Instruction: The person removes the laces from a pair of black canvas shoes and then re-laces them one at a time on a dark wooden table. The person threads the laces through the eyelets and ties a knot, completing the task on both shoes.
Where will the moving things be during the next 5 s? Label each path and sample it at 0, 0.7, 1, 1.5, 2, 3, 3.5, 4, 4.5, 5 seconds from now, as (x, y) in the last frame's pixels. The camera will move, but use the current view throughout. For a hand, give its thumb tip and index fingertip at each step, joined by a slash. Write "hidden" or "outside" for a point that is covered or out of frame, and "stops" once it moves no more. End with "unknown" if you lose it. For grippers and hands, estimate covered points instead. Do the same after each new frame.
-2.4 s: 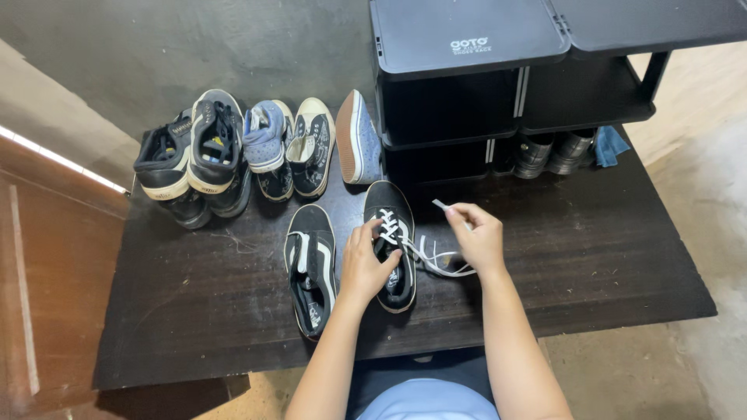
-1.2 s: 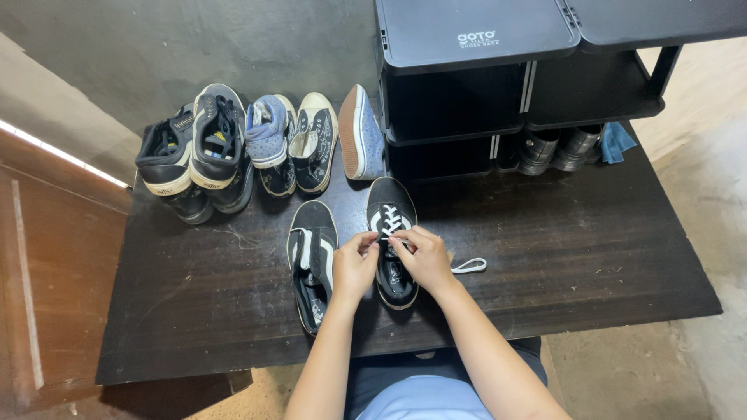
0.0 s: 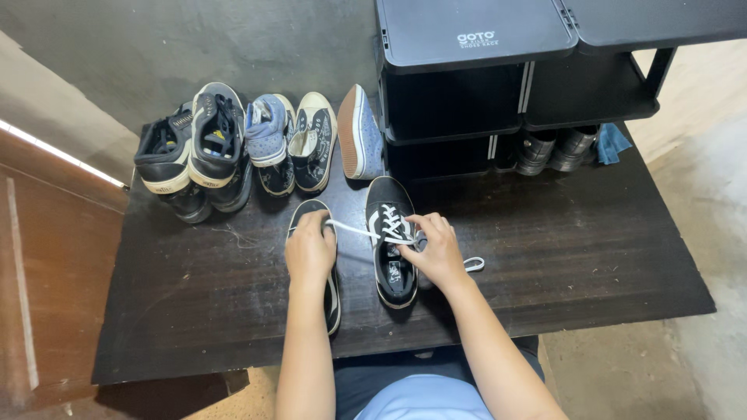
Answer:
white shoelace: (385, 232) (392, 231) (386, 229) (392, 230) (393, 230) (396, 225) (393, 215) (409, 220) (400, 209) (391, 210)
left hand: (335, 226)/(334, 212) (369, 234)/(369, 212) (330, 223)/(326, 210) (385, 238)/(378, 235) (376, 238)/(370, 240) (395, 233)/(381, 237) (387, 196)/(387, 190) (409, 201)/(411, 209) (391, 195)/(389, 182) (383, 206)/(371, 188)
right hand: (400, 247)/(407, 221) (400, 256)/(407, 220) (401, 258)/(411, 220) (407, 241)/(415, 242) (423, 231)/(429, 240) (408, 227)/(411, 221) (399, 218)/(397, 199) (412, 234)/(407, 226) (411, 208)/(410, 213) (436, 197)/(427, 211)

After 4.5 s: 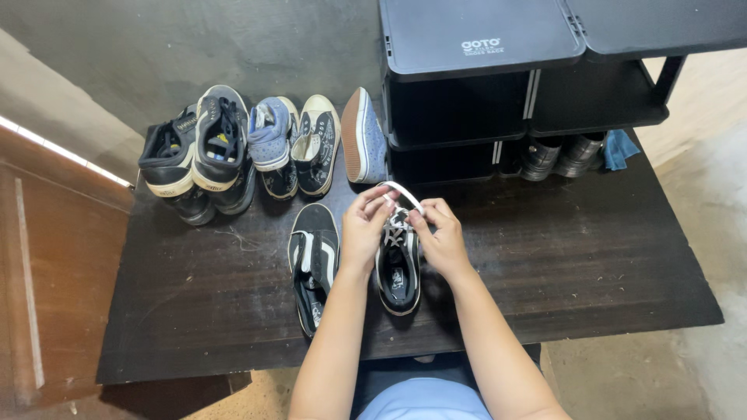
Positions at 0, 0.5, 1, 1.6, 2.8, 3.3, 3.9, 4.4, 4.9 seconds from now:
white shoelace: (398, 216) (389, 217) (388, 219) (397, 230) (392, 237) (392, 241) (393, 235) (395, 230) (398, 225)
left hand: (389, 202)/(387, 188) (380, 214)/(369, 196) (287, 195)/(286, 180) (382, 231)/(387, 215) (388, 247)/(378, 236) (382, 252)/(378, 243) (383, 234)/(374, 240) (392, 230)/(398, 227) (399, 245)/(408, 224)
right hand: (410, 216)/(409, 219) (435, 203)/(426, 217) (503, 192)/(488, 195) (432, 220)/(437, 200) (398, 256)/(405, 245) (404, 251)/(410, 248) (420, 221)/(414, 232) (408, 228)/(398, 211) (408, 229)/(406, 215)

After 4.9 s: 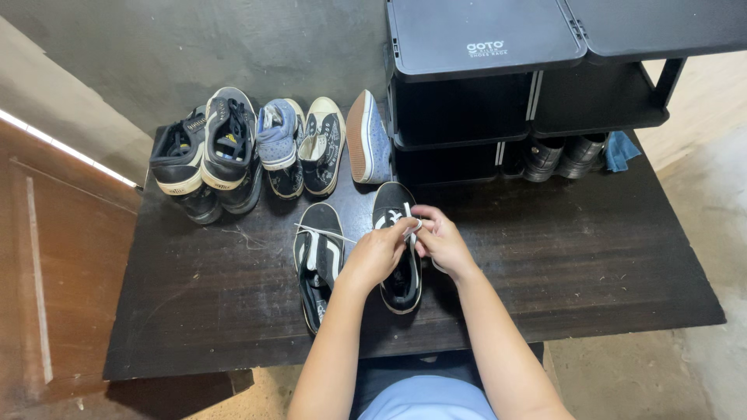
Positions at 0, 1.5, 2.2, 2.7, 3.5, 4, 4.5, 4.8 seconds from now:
black canvas shoe with white stripe: (400, 254) (400, 254) (400, 254) (400, 254) (400, 254) (402, 243) (405, 244) (412, 237)
left hand: (406, 242)/(415, 222) (395, 227)/(396, 221) (359, 255)/(351, 256) (363, 230)/(352, 237) (349, 244)/(340, 231) (396, 255)/(383, 247) (389, 257)/(377, 255) (423, 251)/(408, 256)
right hand: (414, 227)/(412, 214) (410, 233)/(414, 228) (440, 235)/(445, 238) (441, 233)/(447, 237) (448, 236)/(454, 240) (406, 256)/(429, 248) (428, 249)/(452, 245) (431, 232)/(446, 244)

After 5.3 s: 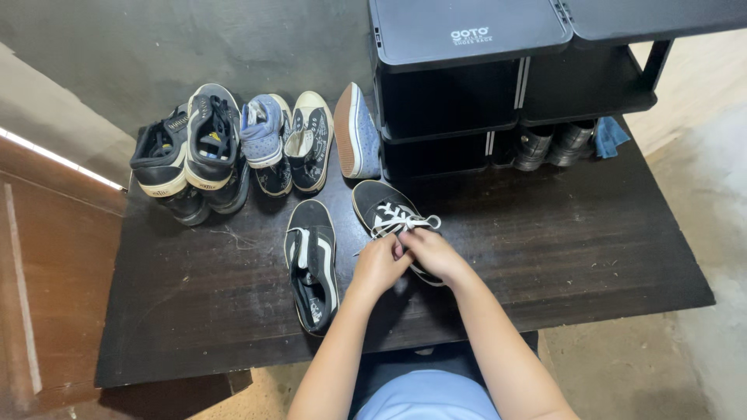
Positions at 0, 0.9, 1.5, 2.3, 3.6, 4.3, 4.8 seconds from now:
black canvas shoe with white stripe: (400, 231) (415, 224) (419, 225) (475, 204) (460, 200) stops
black canvas shoe with white stripe: (310, 266) (310, 266) (310, 266) (310, 266) (358, 247) (371, 251) (369, 247)
white shoelace: (302, 247) (302, 247) (302, 247) (302, 247) (302, 247) (319, 228) (297, 184)
left hand: (412, 252)/(395, 256) (413, 244)/(400, 244) (417, 245)/(389, 223) (470, 223)/(461, 199) (337, 245)/(334, 224) (358, 222)/(356, 203) (297, 200)/(297, 192)
right hand: (404, 234)/(403, 243) (436, 225)/(436, 215) (433, 233)/(441, 205) (497, 210)/(499, 202) (369, 252)/(372, 234) (371, 235)/(369, 214) (371, 209)/(369, 206)

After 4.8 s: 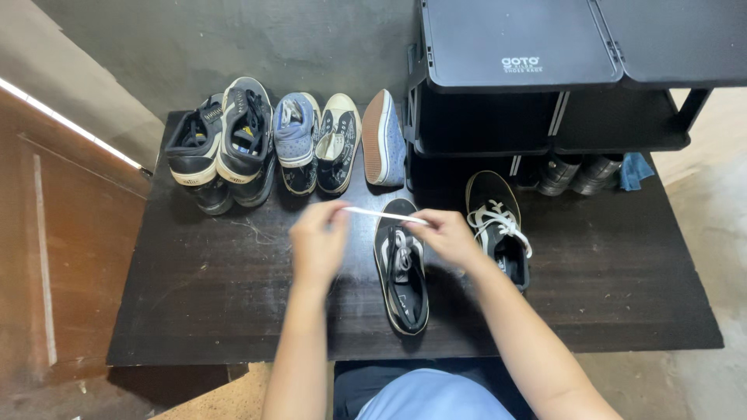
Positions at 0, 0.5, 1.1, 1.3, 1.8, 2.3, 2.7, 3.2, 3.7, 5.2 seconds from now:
white shoelace: (385, 216) (373, 217) (356, 215) (344, 197) (351, 205) (347, 219) (347, 223) (323, 228) (325, 225) (329, 233)
left hand: (341, 215)/(342, 206) (374, 242)/(375, 230) (361, 248)/(367, 237) (300, 226)/(299, 213) (339, 230)/(341, 228) (352, 237)/(355, 234) (352, 244)/(338, 215) (396, 243)/(396, 235) (396, 227)/(393, 224) (407, 231)/(405, 231)
right hand: (408, 229)/(405, 225) (395, 233)/(393, 230) (387, 241)/(386, 237) (426, 222)/(425, 220) (413, 232)/(411, 228) (402, 235)/(402, 231) (408, 235)/(407, 230) (403, 242)/(404, 235) (410, 238)/(411, 229) (417, 231)/(413, 232)

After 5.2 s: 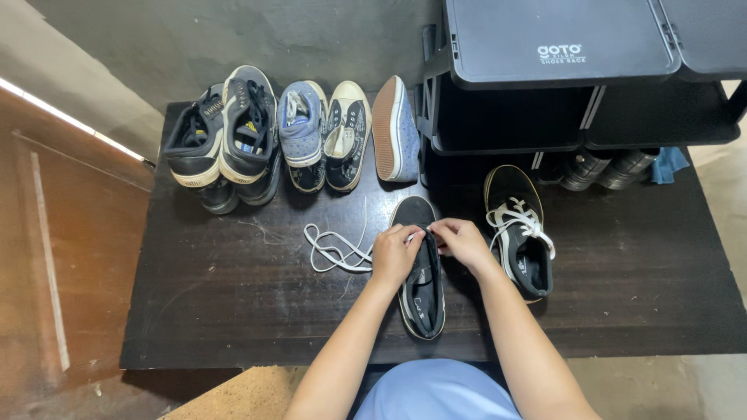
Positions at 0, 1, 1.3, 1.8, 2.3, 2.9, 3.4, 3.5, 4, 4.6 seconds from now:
white shoelace: (342, 251) (348, 251) (402, 235) (407, 234) (408, 234) (407, 235) (410, 237) (410, 237) (413, 239) (419, 235)
left hand: (423, 233)/(421, 232) (425, 241)/(415, 231) (414, 240)/(406, 225) (414, 240)/(407, 228) (409, 240)/(404, 231) (407, 243)/(402, 233) (409, 243)/(399, 239) (409, 243)/(400, 238) (411, 245)/(402, 240) (387, 236)/(376, 240)
right hand: (433, 230)/(429, 230) (431, 234)/(434, 228) (489, 213)/(494, 214) (431, 234)/(433, 230) (448, 228)/(450, 219) (459, 226)/(462, 214) (442, 235)/(445, 233) (453, 234)/(456, 232) (440, 235)/(439, 222) (473, 234)/(475, 228)

